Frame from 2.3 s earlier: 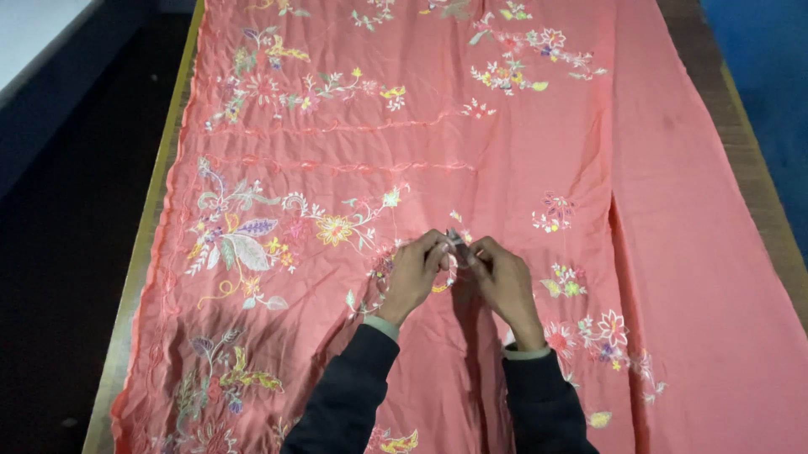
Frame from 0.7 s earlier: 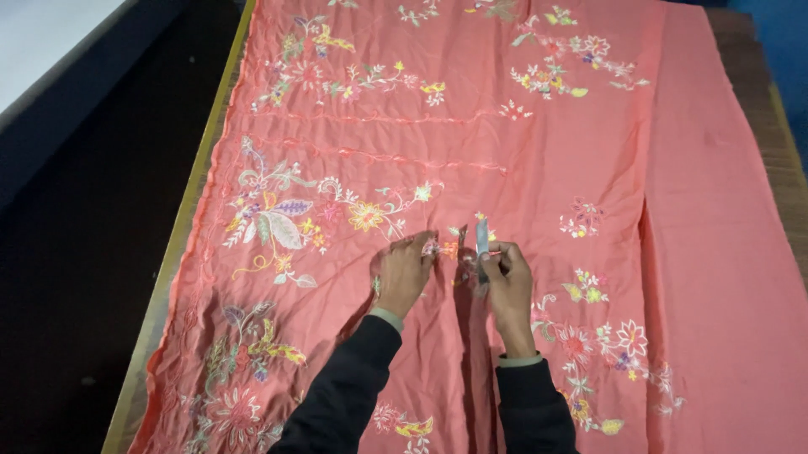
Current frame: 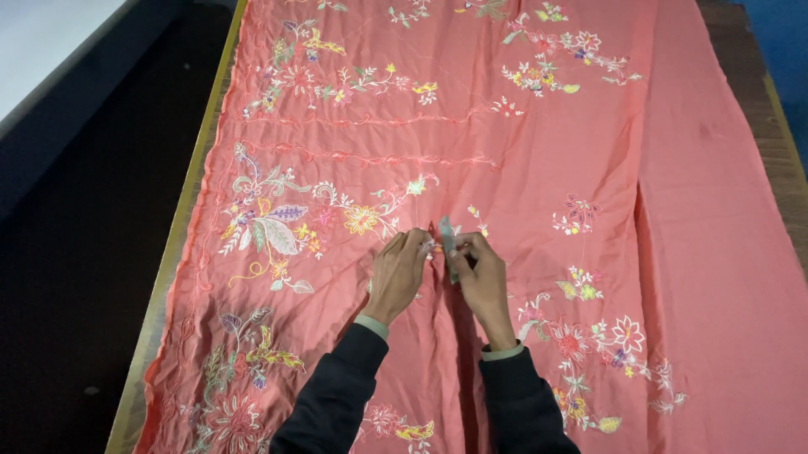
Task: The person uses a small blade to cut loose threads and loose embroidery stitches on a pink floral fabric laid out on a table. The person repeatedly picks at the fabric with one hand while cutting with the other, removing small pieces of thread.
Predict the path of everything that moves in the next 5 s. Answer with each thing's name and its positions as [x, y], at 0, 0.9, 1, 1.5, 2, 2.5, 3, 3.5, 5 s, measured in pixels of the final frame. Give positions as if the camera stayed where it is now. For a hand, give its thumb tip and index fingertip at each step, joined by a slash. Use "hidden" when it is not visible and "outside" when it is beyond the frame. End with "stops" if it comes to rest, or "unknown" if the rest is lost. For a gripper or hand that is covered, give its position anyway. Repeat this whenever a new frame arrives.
small metal blade: [448, 242] [436, 238] [436, 240] [427, 236] [421, 250] [408, 235] [404, 244] [412, 254] [326, 207]
pink floral embroidered fabric: [461, 233] [460, 227] [460, 227] [460, 226] [462, 229] [463, 231] [461, 232] [463, 237] [429, 227]
left hand: [427, 246]/[428, 244] [423, 236]/[418, 241] [422, 236]/[417, 241] [418, 236]/[414, 236] [412, 234]/[411, 236] [393, 224]/[393, 221] [388, 227]/[391, 225] [372, 242]/[375, 239] [299, 219]/[304, 213]
right hand: [451, 254]/[450, 246] [444, 243]/[440, 236] [444, 244]/[440, 238] [433, 240]/[428, 235] [429, 253]/[423, 245] [408, 244]/[407, 228] [405, 250]/[399, 240] [419, 263]/[412, 249] [336, 219]/[329, 204]

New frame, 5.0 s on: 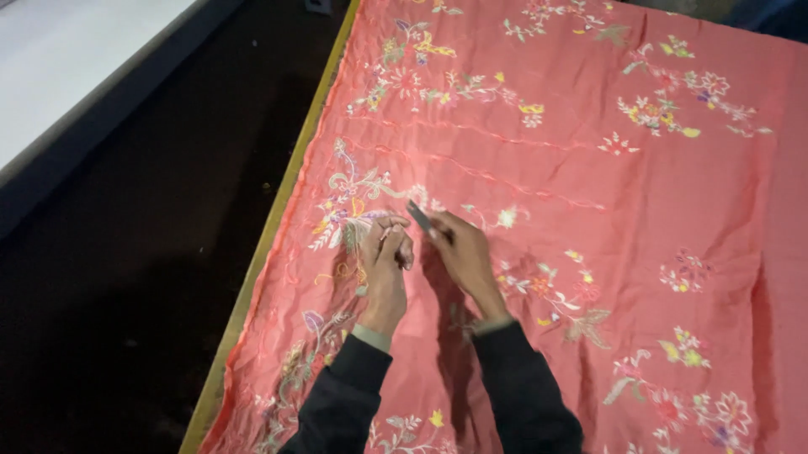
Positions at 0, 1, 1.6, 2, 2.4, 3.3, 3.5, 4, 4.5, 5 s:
small metal blade: [420, 218] [443, 233] [420, 221] [442, 228] [427, 215] [348, 203] [401, 213] [444, 228] [453, 247] [561, 299]
pink floral embroidered fabric: [530, 259] [524, 257] [517, 251] [517, 251] [517, 251] [512, 245] [517, 250] [517, 250] [517, 250] [534, 260]
left hand: [399, 229]/[404, 223] [426, 229]/[429, 229] [392, 234]/[401, 229] [347, 219]/[349, 206] [380, 216]/[378, 213] [328, 198]/[331, 195] [334, 206]/[340, 195] [296, 208]/[307, 199] [386, 275]/[384, 275] [509, 250]/[499, 246]
right hand: [430, 232]/[424, 216] [444, 243]/[443, 225] [426, 235]/[424, 218] [445, 247]/[450, 230] [432, 232]/[435, 214] [355, 220]/[355, 208] [402, 231]/[402, 216] [445, 244]/[451, 231] [457, 263]/[461, 252] [555, 317]/[563, 306]

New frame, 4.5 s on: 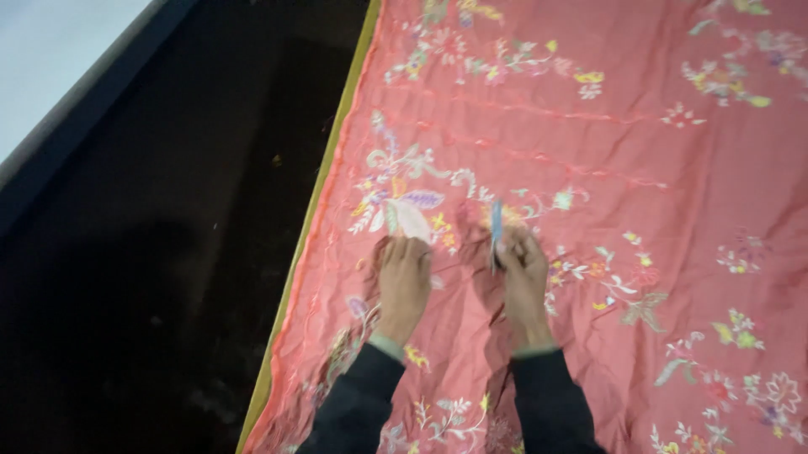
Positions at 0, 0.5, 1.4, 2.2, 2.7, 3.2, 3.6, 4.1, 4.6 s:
small metal blade: [496, 227] [610, 282] [611, 220] [594, 264] [665, 263] [627, 237] [591, 208] [651, 338] [670, 366]
pink floral embroidered fabric: [566, 235] [583, 240] [587, 239] [633, 247] [593, 244] [621, 240] [637, 247] [604, 282] [601, 274]
left hand: [428, 257]/[426, 257] [554, 230]/[544, 226] [524, 217]/[527, 223] [580, 245]/[583, 241] [587, 220]/[586, 219] [612, 247]/[610, 243] [601, 237]/[604, 237] [490, 316]/[491, 311] [486, 303]/[485, 300]
right hand: [501, 244]/[505, 233] [605, 300]/[611, 288] [609, 237]/[612, 228] [606, 274]/[598, 260] [672, 283]/[669, 270] [632, 255]/[631, 243] [597, 226]/[598, 215] [651, 357]/[650, 353] [669, 380]/[665, 377]

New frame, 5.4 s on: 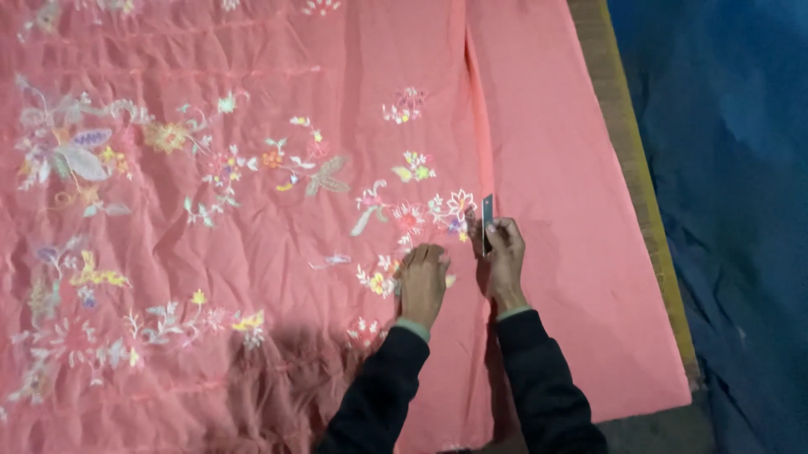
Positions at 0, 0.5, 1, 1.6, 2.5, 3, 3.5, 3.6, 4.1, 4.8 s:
small metal blade: [487, 218] [494, 213] [474, 223] [476, 226] [401, 295] [401, 285] [434, 251] [443, 232] [454, 188] [393, 123]
pink floral embroidered fabric: [316, 183] [316, 183] [316, 183] [316, 183] [316, 183] [316, 183] [316, 183] [316, 183] [310, 177] [316, 165]
left hand: [446, 261]/[443, 254] [449, 250]/[448, 254] [456, 270]/[447, 260] [452, 262]/[446, 263] [378, 289]/[381, 282] [341, 277]/[345, 269] [375, 204]/[371, 205] [398, 171]/[398, 166] [395, 136]/[399, 139] [390, 133]/[393, 129]
right hand: [485, 223]/[487, 221] [493, 221]/[493, 220] [479, 234]/[480, 231] [481, 238]/[481, 233] [413, 304]/[412, 298] [412, 293]/[409, 291] [443, 263]/[440, 263] [450, 243]/[447, 245] [458, 198]/[459, 200] [405, 131]/[405, 132]

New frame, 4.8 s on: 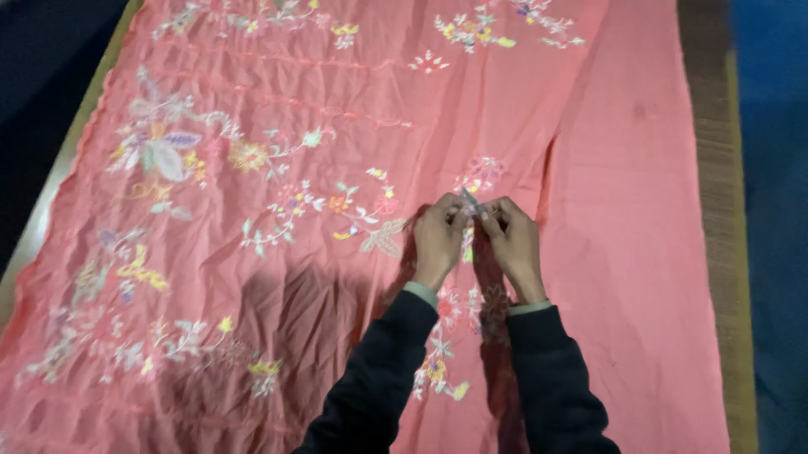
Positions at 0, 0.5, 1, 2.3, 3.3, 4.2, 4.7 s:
small metal blade: [472, 202] [478, 239] [418, 270] [393, 195] [375, 201] [407, 334] [409, 329]
pink floral embroidered fabric: [379, 221] [363, 220] [349, 222] [355, 209] [362, 122] [361, 272] [360, 241]
left hand: [466, 212]/[470, 208] [465, 232]/[472, 224] [204, 245]/[201, 222] [233, 181]/[236, 180] [196, 189]/[200, 177] [142, 278]/[143, 276] [152, 290]/[164, 282]
right hand: [482, 214]/[482, 214] [479, 256]/[479, 246] [425, 285]/[427, 280] [392, 209]/[395, 209] [378, 210]/[396, 192] [407, 350]/[418, 342] [410, 346]/[414, 338]

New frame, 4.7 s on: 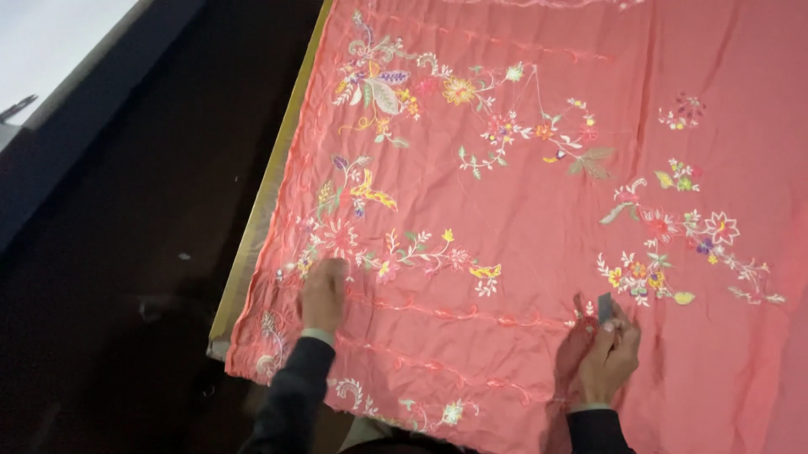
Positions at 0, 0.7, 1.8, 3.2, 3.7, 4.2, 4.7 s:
small metal blade: [606, 310] [455, 259] [384, 282] [506, 289] [593, 242] [646, 163] [570, 284]
left hand: [339, 270]/[343, 263] [409, 285]/[411, 277] [340, 278]/[351, 269] [444, 154]/[445, 149] [417, 151]/[416, 164] [384, 135]/[390, 145] [386, 129]/[394, 144]
right hand: [612, 326]/[611, 319] [462, 268]/[461, 268] [390, 290]/[390, 284] [511, 300]/[506, 307] [598, 255]/[596, 252] [650, 179]/[646, 178] [584, 292]/[572, 287]

